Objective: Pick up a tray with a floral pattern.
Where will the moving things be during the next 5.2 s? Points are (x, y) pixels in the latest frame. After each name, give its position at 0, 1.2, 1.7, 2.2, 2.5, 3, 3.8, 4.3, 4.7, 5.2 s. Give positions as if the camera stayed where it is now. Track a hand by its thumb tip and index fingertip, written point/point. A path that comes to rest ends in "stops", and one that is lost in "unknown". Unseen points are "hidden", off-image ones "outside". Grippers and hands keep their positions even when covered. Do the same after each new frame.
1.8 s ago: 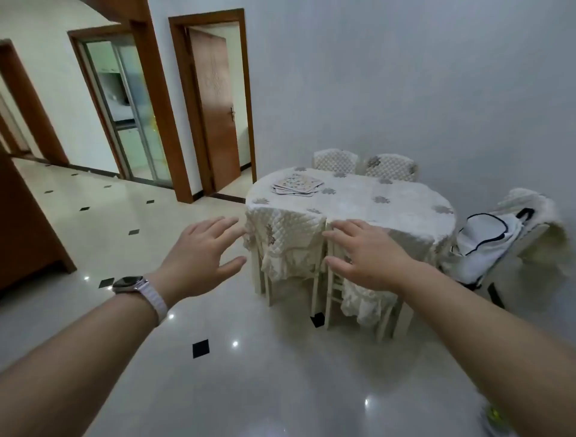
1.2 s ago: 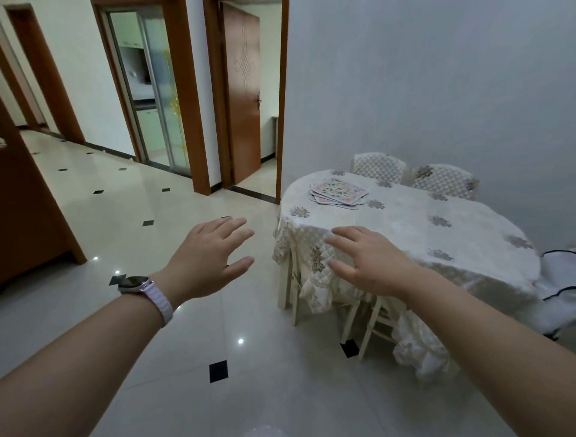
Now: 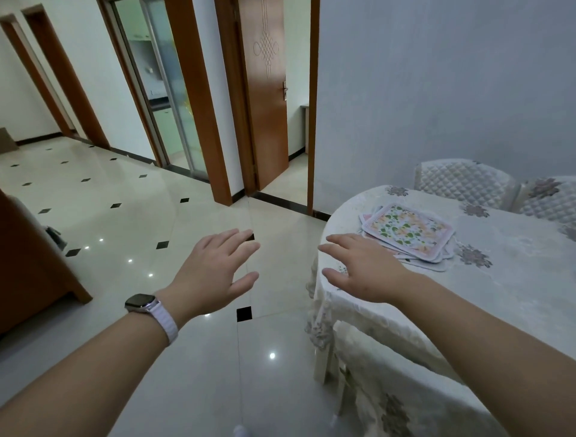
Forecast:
white tray with peach lilies and green leaves: (409, 231) (409, 231) (409, 231) (409, 231) (409, 231) (404, 231) (403, 238) (399, 227) (383, 224) (356, 236)
left hand: (254, 274)/(253, 249) (279, 168)/(283, 160) (333, 164)/(339, 161) (369, 175)/(377, 178) (382, 181)/(390, 185) (400, 200)/(408, 203) (413, 209)/(417, 210) (405, 195)/(409, 196) (394, 190)/(398, 192) (373, 198)/(378, 200)
right hand: (324, 267)/(319, 243) (302, 172)/(306, 166) (356, 173)/(365, 175) (385, 189)/(398, 192) (390, 194)/(404, 200) (397, 220)/(405, 233) (396, 236)/(404, 241) (390, 223)/(395, 224) (363, 212)/(370, 214) (325, 222)/(330, 224)

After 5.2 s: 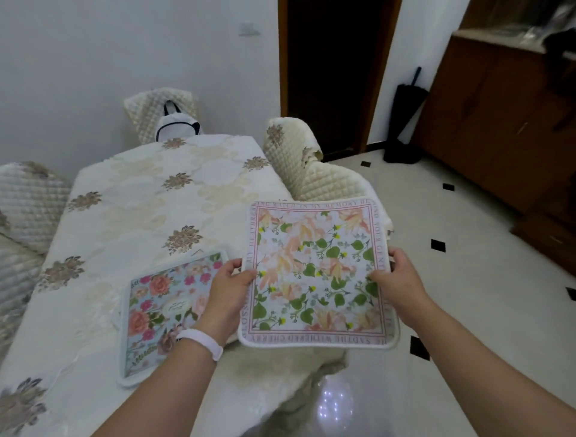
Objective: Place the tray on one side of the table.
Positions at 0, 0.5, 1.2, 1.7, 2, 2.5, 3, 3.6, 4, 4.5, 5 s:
white tray with peach lilies and green leaves: (316, 270) (459, 253) (489, 218) (459, 162) (446, 147) (430, 112) (384, 110) (325, 90) (293, 94) (264, 81) (243, 88)
left hand: (256, 272)/(255, 264) (419, 240)/(415, 236) (453, 200)/(451, 198) (428, 146)/(426, 145) (419, 134)/(418, 133) (415, 103)/(412, 103) (371, 103)/(369, 103) (312, 84)/(310, 84) (285, 87)/(283, 88) (262, 74)/(260, 75) (244, 86)/(242, 88)
right hand: (371, 273)/(375, 255) (542, 263)/(549, 243) (563, 221)/(566, 205) (511, 154)/(515, 142) (491, 137)/(492, 126) (466, 99)/(468, 88) (411, 94)/(410, 87) (346, 75)/(344, 68) (310, 78)/(306, 73) (277, 67)/(271, 63) (251, 69)/(246, 66)

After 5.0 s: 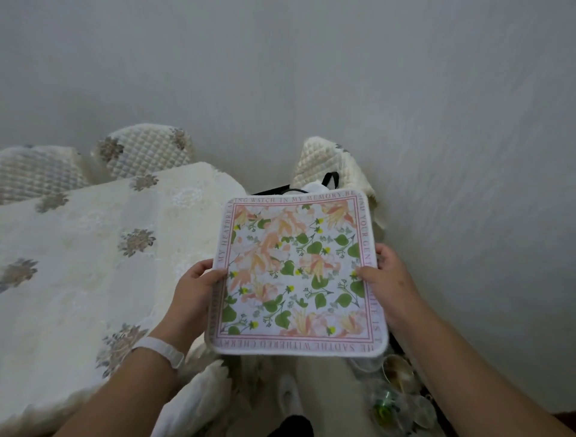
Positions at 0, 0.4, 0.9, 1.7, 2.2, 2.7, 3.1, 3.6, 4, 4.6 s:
white tray with peach lilies and green leaves: (295, 270) (267, 207) (219, 201) (219, 196) (226, 193) (236, 196) (232, 205) (221, 205) stops
left hand: (225, 269)/(227, 267) (215, 213)/(216, 212) (175, 215)/(175, 213) (187, 219)/(186, 219) (209, 233)/(204, 232) (230, 228)/(223, 225) (223, 239)/(213, 230) (196, 237)/(192, 230) (197, 222)/(193, 219) (192, 238)/(177, 234)
right hand: (355, 269)/(357, 251) (315, 204)/(317, 191) (264, 191)/(259, 177) (248, 191)/(244, 185) (252, 193)/(250, 188) (265, 206)/(265, 200) (267, 207)/(271, 203) (259, 202)/(257, 199) (264, 211)/(261, 205) (260, 220)/(256, 209)

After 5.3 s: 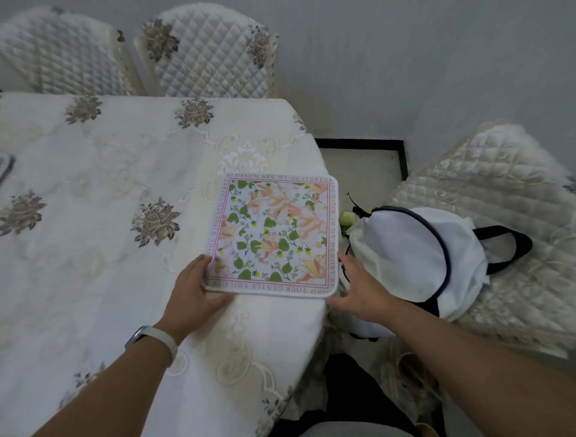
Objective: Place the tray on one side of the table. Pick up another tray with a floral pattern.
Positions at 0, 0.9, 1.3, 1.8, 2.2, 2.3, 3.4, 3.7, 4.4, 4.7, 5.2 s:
white tray with peach lilies and green leaves: (275, 234) (271, 234) (262, 216) stops
left hand: (234, 297)/(211, 259) (223, 293)/(205, 269) (168, 285)/(157, 266) outside outside outside unknown
right hand: (319, 298)/(329, 247) (325, 289)/(337, 247) (254, 261)/(255, 230) (39, 359)/(24, 307) outside outside unknown

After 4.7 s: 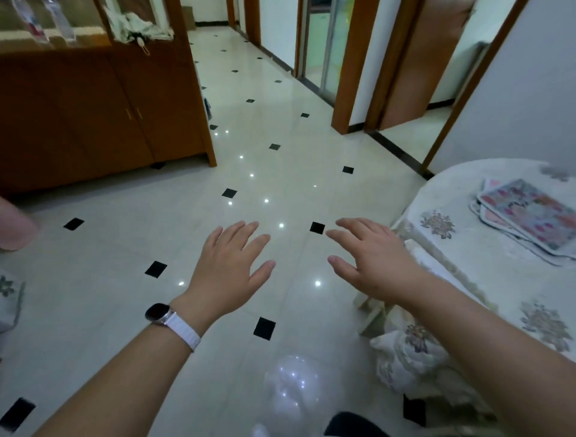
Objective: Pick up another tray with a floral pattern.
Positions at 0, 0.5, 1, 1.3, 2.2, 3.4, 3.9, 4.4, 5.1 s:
blue tray with pink roses: (536, 216) (536, 216) (536, 216) (536, 216) (536, 216) (536, 216) (536, 214) (526, 225) (514, 220)
left hand: (267, 261)/(261, 242) (307, 185)/(306, 174) (347, 132)/(345, 125) (354, 122)/(354, 120) (411, 109)/(416, 112) (529, 152)/(537, 161) (545, 188)/(560, 200) (565, 218)/outside (575, 211)/outside
right hand: (332, 258)/(331, 235) (351, 186)/(352, 178) (382, 135)/(383, 134) (383, 126)/(387, 128) (432, 119)/(440, 127) (526, 168)/(536, 178) (523, 174)/(521, 182) (500, 182)/(499, 182) (497, 185)/(500, 192)

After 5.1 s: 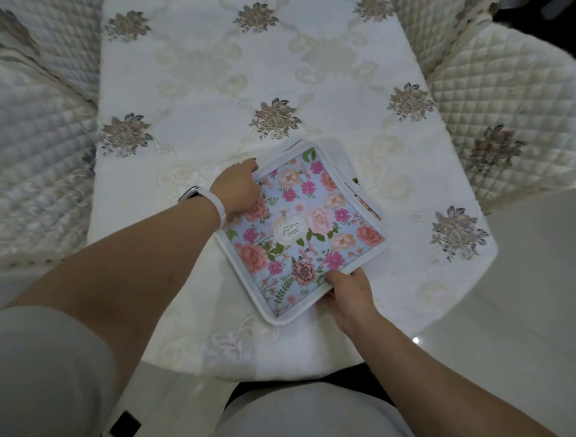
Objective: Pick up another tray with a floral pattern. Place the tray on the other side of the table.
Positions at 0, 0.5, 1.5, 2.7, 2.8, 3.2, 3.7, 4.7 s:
blue tray with pink roses: (292, 230) (304, 251) (496, 328) outside outside outside outside outside
left hand: (256, 183)/(256, 176) (253, 231)/(253, 216) (490, 359)/(503, 347) outside outside outside outside outside
right hand: (324, 276)/(327, 260) (361, 266)/(368, 257) outside outside outside outside outside outside

